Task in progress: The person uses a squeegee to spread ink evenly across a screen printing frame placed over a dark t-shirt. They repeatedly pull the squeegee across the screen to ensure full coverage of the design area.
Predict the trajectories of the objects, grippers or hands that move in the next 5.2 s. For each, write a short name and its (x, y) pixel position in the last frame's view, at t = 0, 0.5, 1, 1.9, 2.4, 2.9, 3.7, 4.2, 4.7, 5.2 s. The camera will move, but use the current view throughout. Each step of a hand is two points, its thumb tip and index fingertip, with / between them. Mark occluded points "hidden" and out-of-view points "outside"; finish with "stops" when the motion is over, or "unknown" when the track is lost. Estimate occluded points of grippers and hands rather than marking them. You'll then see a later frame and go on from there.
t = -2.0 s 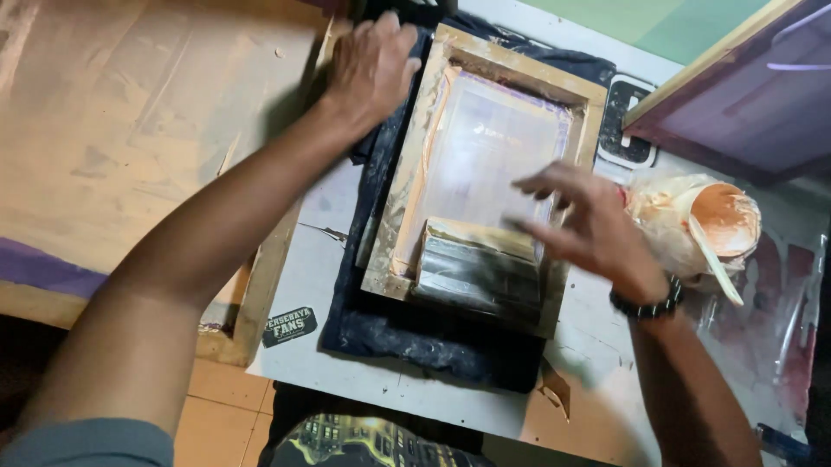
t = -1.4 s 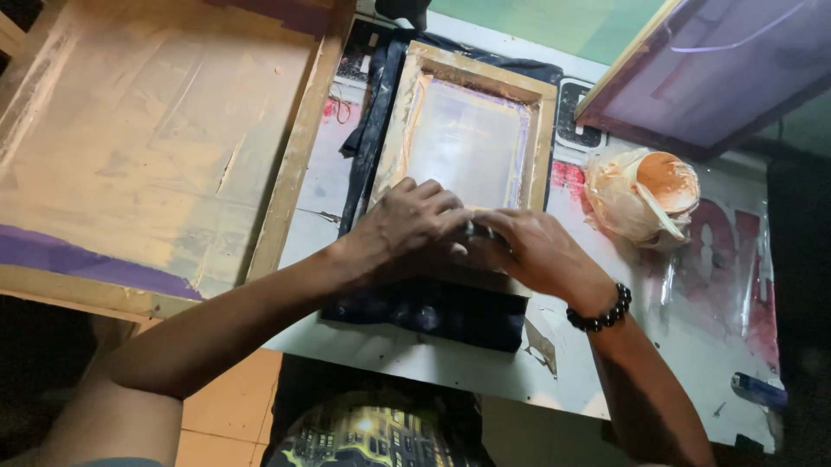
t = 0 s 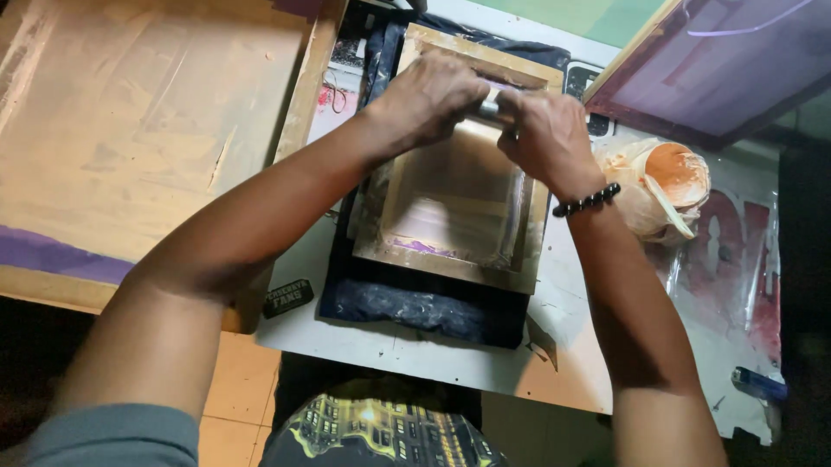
metal-handled squeegee: (486, 109) (481, 121) (473, 204) (471, 141) (482, 93) (465, 187) (485, 77) (464, 163) (483, 116) (491, 93)
left hand: (455, 96)/(469, 105) (461, 120)/(458, 119) (438, 208)/(447, 201) (448, 141)/(450, 140) (450, 116)/(468, 85) (383, 278)/(354, 219) (370, 270)/(355, 220) (360, 268)/(354, 223) (369, 268)/(358, 219) (369, 273)/(359, 221)
right hand: (515, 123)/(501, 104) (475, 136)/(497, 134) (483, 224)/(491, 223) (485, 155)/(482, 145) (473, 111)/(480, 78) (491, 206)/(488, 191) (504, 91)/(510, 89) (457, 176)/(482, 178) (493, 131)/(492, 119) (507, 111)/(508, 99)

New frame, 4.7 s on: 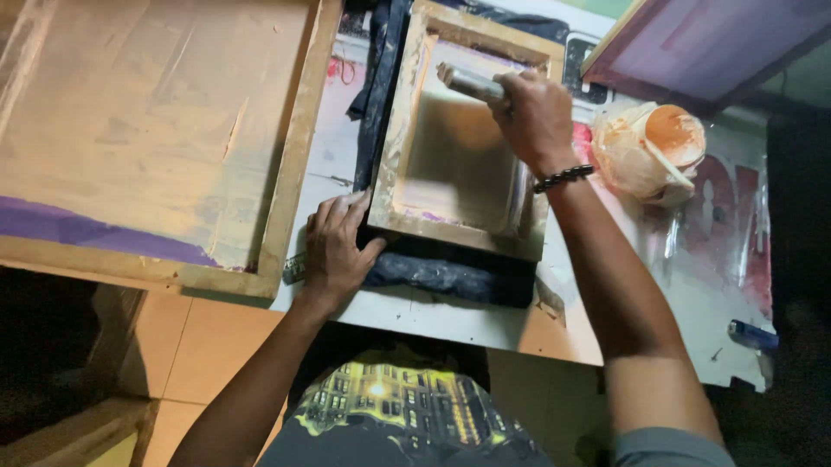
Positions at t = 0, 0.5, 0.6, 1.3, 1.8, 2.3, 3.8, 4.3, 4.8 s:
metal-handled squeegee: (486, 91) (495, 65) (486, 55) (491, 90) (492, 96) (456, 133) (461, 137) (486, 87) (494, 48)
right hand: (498, 102)/(498, 89) (512, 82)/(513, 70) (502, 67)/(509, 64) (494, 108)/(503, 91) (510, 105)/(518, 106) (462, 147)/(468, 139) (473, 149)/(477, 144) (499, 102)/(494, 83) (507, 64)/(510, 57)

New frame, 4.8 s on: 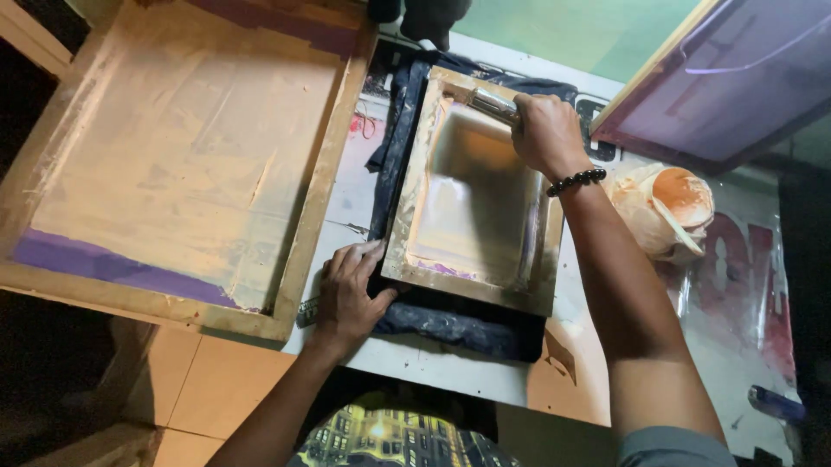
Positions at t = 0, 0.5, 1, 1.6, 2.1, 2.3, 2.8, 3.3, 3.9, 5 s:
metal-handled squeegee: (506, 110) (481, 138) (465, 220) (507, 133) (483, 258) (503, 210) (505, 189) (502, 144) (510, 205) (502, 145)
right hand: (519, 125)/(521, 119) (485, 148)/(495, 148) (477, 223)/(476, 227) (513, 144)/(518, 135) (494, 270)/(498, 262) (510, 227)/(518, 220) (525, 195)/(524, 198) (509, 157)/(513, 149) (512, 226)/(531, 220) (506, 157)/(516, 152)

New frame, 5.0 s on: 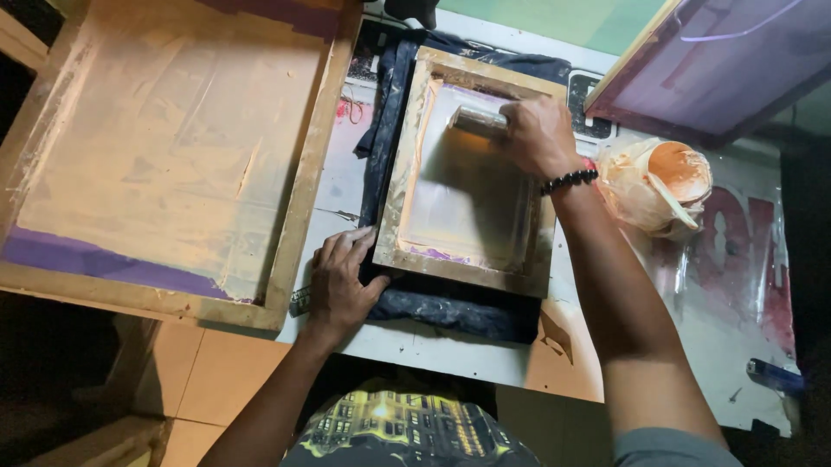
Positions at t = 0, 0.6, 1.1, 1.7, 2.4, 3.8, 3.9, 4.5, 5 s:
metal-handled squeegee: (493, 125) (492, 99) (468, 197) (546, 172) (570, 174) (557, 202) (557, 201) (554, 206) (555, 208)
left hand: (387, 279)/(376, 235) (389, 278)/(379, 235) (390, 276)/(379, 234) (394, 275)/(379, 232) (419, 278)/(390, 227) (485, 266)/(526, 265) (478, 255)/(528, 264) (457, 255)/(529, 270) (456, 253)/(526, 266)
right hand: (498, 136)/(509, 131) (494, 117)/(503, 108) (479, 200)/(485, 208) (534, 174)/(542, 165) (556, 164)/(572, 166) (568, 196)/(571, 192) (568, 199)/(575, 197) (562, 201)/(565, 195) (568, 206)/(565, 198)

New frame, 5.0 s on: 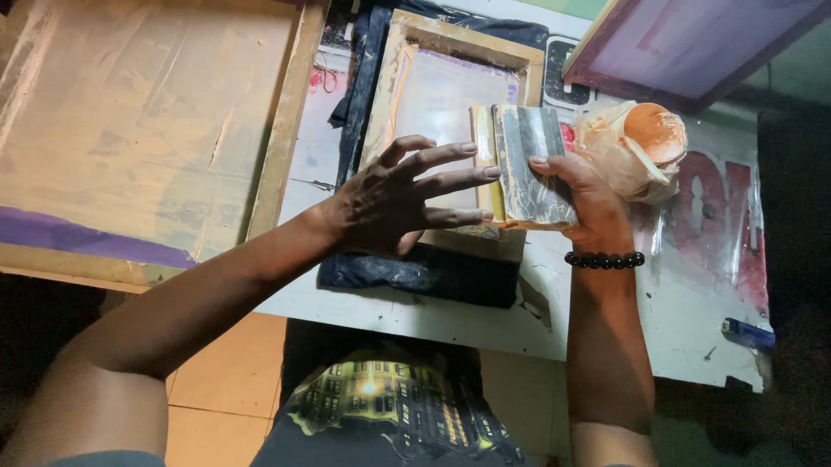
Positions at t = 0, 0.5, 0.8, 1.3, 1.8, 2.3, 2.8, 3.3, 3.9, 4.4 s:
metal-handled squeegee: (523, 167) (518, 172) (521, 173) (523, 176) (532, 176) (589, 208) (598, 215) (599, 230) (592, 240) (613, 229)
left hand: (423, 212)/(488, 219) (408, 195)/(487, 203) (407, 172)/(482, 174) (401, 146)/(478, 144) (409, 121)/(458, 110) (466, 124)/(480, 109) (471, 123)/(486, 117) (440, 130)/(470, 90) (424, 132)/(430, 117) (410, 105)/(441, 75)
right hand: (536, 164)/(534, 157) (526, 170)/(523, 164) (524, 172)/(525, 165) (525, 174)/(527, 164) (541, 176)/(543, 165) (601, 199)/(604, 188) (612, 216)/(613, 196) (614, 229)/(610, 192) (608, 239)/(603, 199) (630, 233)/(627, 195)

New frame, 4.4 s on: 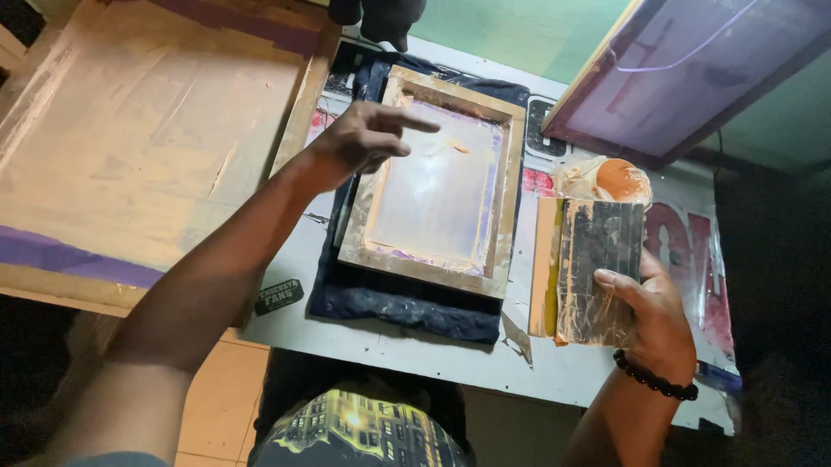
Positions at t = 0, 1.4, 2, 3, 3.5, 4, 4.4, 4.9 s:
metal-handled squeegee: (588, 271) (544, 211) (490, 145) (458, 139) (457, 145) (440, 178) (444, 155) (446, 123)
left hand: (407, 152)/(435, 127) (341, 169)/(354, 165) (334, 229)/(330, 207) stops
right hand: (603, 275)/(600, 240) (535, 213)/(549, 187) (485, 152)/(508, 135) (470, 156)/(472, 142) (478, 163)/(472, 149) (456, 185)/(450, 177) (450, 162)/(451, 160) (468, 135)/(460, 115)

